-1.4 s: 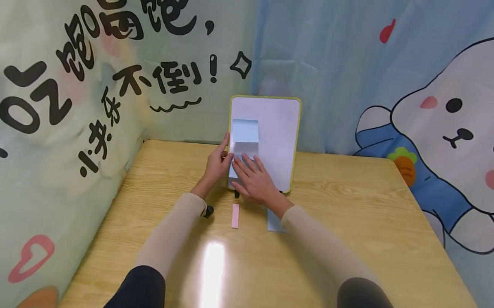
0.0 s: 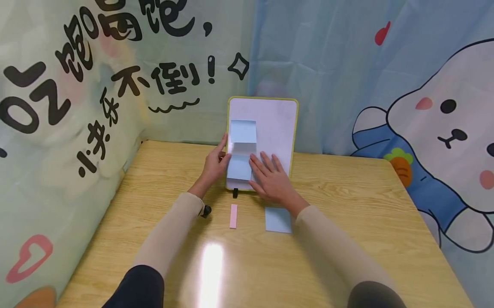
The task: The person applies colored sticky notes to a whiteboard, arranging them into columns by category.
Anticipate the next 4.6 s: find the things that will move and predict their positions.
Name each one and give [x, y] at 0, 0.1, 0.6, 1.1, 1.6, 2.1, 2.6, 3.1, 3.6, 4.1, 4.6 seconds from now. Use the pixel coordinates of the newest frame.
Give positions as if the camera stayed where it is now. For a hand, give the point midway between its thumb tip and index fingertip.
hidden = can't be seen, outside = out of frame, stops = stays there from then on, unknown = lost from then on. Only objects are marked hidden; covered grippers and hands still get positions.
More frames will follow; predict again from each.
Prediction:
left hand: [246, 144] [246, 144] [246, 144] [246, 144] [246, 144] [245, 147] [235, 157] unknown
right hand: [266, 169] [265, 169] [255, 170] [256, 170] [266, 172] [276, 175] [313, 177] [327, 184] [327, 189] [325, 191] [324, 192]

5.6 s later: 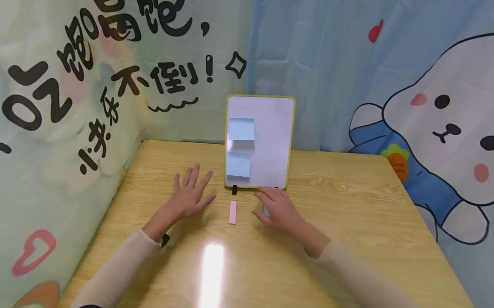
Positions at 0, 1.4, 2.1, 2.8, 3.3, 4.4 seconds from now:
left hand: [231, 181] [238, 211] [245, 222] stops
right hand: [270, 199] [250, 215] [249, 209] [254, 216] [253, 214] [251, 211]

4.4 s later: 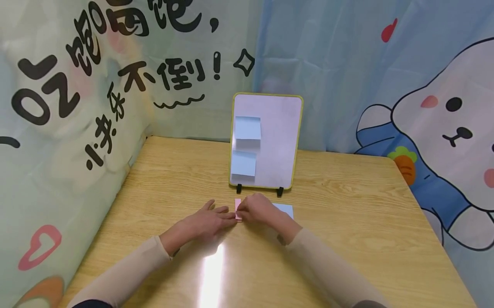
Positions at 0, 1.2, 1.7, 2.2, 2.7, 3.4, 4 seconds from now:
narrow pink sticky note: [238, 207] [238, 201] [240, 197] [241, 190] [270, 187] [289, 157] [281, 120]
left hand: [249, 222] [248, 224] [247, 225] [247, 223] [248, 201] [245, 173] [262, 154]
right hand: [255, 211] [256, 194] [259, 187] [260, 184] [286, 182] [304, 155] [298, 123]

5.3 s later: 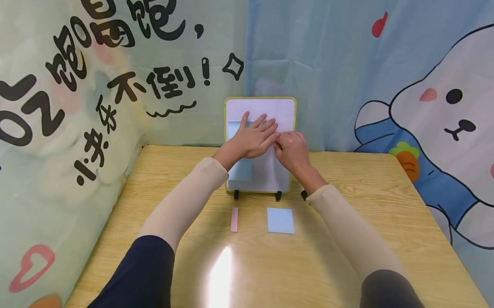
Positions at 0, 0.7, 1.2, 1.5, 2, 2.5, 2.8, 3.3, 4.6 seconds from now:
right hand: [289, 143] [288, 143] [288, 141] [287, 141] [287, 149] [287, 160] [289, 166] [313, 173] [322, 191]

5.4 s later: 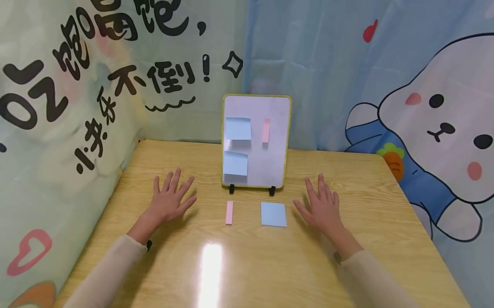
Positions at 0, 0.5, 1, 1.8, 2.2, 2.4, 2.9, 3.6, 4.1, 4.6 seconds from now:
narrow pink sticky note: [229, 213] [229, 213] [229, 213] [229, 213] [229, 213] [229, 213] [229, 213] [230, 209] [229, 206] [231, 200]

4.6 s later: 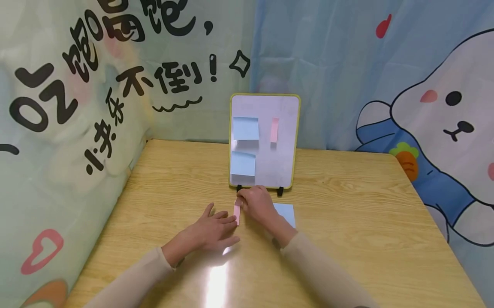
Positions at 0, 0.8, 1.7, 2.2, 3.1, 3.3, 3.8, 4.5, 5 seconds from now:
narrow pink sticky note: [238, 201] [238, 191] [278, 185] [276, 168] [272, 159] [272, 159] hidden hidden [272, 170]
left hand: [255, 225] [255, 225] [242, 205] [250, 191] [282, 170] [284, 172] stops
right hand: [256, 194] [260, 184] [294, 182] [295, 167] [290, 160] [289, 165] [288, 170] stops

